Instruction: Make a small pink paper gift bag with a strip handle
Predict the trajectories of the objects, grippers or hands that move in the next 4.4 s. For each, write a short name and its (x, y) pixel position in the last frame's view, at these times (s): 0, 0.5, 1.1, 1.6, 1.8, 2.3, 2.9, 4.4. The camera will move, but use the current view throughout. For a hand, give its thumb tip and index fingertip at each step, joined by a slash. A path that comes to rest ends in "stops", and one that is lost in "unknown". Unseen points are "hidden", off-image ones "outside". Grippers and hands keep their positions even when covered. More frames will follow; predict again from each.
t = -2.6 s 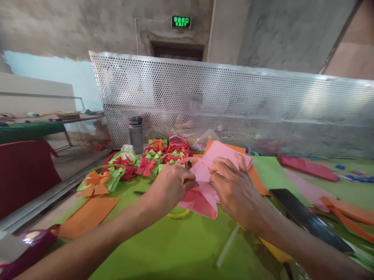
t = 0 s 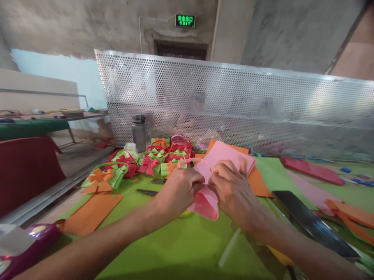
left hand: (195, 183)/(203, 193) (198, 181)/(204, 192) (193, 178)/(203, 186) (199, 178)/(201, 190) (198, 177)/(202, 188) (198, 183)/(204, 191) (204, 181)/(205, 187) (202, 184)/(206, 192)

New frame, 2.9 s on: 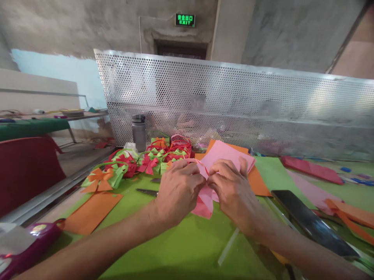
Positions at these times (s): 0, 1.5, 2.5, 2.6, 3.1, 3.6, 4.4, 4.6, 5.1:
pink paper gift bag with strip handle: (205, 194) (207, 196) (206, 189) (206, 187) (207, 187) (206, 189) (208, 186) stops
left hand: (204, 180)/(204, 187) (201, 183)/(205, 192) (197, 176)/(199, 186) (195, 174)/(197, 183) (198, 178)/(200, 187) (201, 180)/(204, 187) (193, 172)/(201, 177) (193, 169)/(202, 176) (180, 156)/(191, 163)
right hand: (217, 179)/(210, 188) (216, 181)/(207, 187) (218, 176)/(216, 186) (220, 174)/(218, 185) (216, 175)/(214, 181) (212, 177)/(213, 188) (218, 173)/(217, 185) (219, 172)/(218, 184) (217, 169)/(216, 175)

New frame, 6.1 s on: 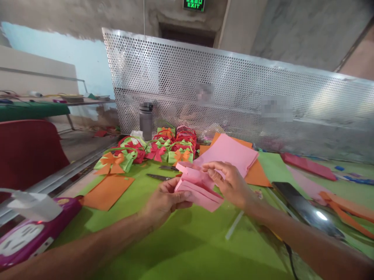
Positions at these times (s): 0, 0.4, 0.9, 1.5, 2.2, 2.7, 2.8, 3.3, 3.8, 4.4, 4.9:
pink paper gift bag with strip handle: (198, 189) (194, 188) (192, 183) (194, 184) (196, 185) (192, 189) (192, 189) (191, 191) (193, 190) (196, 188) (197, 186)
left hand: (193, 193)/(193, 185) (188, 189)/(189, 182) (186, 186)/(185, 178) (186, 184)/(186, 180) (178, 176)/(191, 177) (175, 185)/(201, 187) (180, 201)/(200, 189) (179, 215)/(200, 191) (191, 195)/(203, 185) (189, 194)/(197, 190) (189, 192)/(196, 186)
right hand: (208, 169)/(202, 170) (215, 181)/(216, 165) (206, 198)/(202, 176) (206, 193)/(202, 181) (206, 194)/(204, 176) (201, 199)/(201, 174) (199, 204)/(199, 175) (197, 213)/(196, 183) (201, 201)/(208, 170) (207, 193)/(211, 169) (209, 189)/(213, 169)

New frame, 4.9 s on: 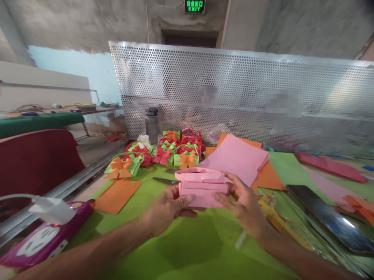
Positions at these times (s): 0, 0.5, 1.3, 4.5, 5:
pink paper gift bag with strip handle: (203, 191) (202, 192) (200, 188) (196, 199) (198, 204)
left hand: (195, 197)/(202, 190) (195, 195)/(200, 191) (193, 199)/(198, 187) (188, 202)/(197, 193) (190, 209)/(199, 194)
right hand: (215, 194)/(219, 173) (214, 198)/(218, 174) (214, 200)/(221, 170) (225, 194)/(217, 188) (227, 196)/(217, 185)

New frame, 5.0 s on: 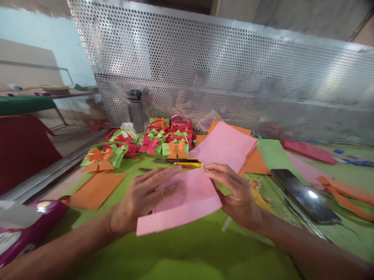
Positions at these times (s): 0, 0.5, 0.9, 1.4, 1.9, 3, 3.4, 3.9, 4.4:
pink paper gift bag with strip handle: (184, 196) (182, 186) (187, 179) (187, 182) (192, 191) (191, 191) (191, 191) (190, 198) (192, 198)
right hand: (215, 185)/(205, 175) (209, 187)/(205, 184) (203, 184)/(209, 187) (209, 177)/(211, 158) (203, 179)/(201, 174) (203, 183)/(198, 173) (200, 184)/(198, 175) (198, 184)/(201, 188) (200, 186)/(201, 188)

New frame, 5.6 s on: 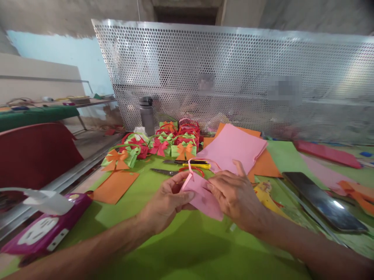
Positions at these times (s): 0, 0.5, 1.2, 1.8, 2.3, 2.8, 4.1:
pink paper gift bag with strip handle: (202, 195) (202, 195) (197, 189) (192, 188) (190, 180) (191, 179) (195, 168)
left hand: (196, 193)/(198, 175) (198, 195)/(200, 176) (200, 193)/(204, 177) (195, 183)/(195, 175) (179, 169)/(180, 164) (186, 178)/(187, 168) (197, 166)/(195, 165)
right hand: (212, 184)/(213, 193) (215, 187)/(212, 192) (209, 196)/(203, 179) (207, 199)/(199, 185) (218, 172)/(216, 171) (207, 175)/(204, 182) (209, 178)/(207, 176)

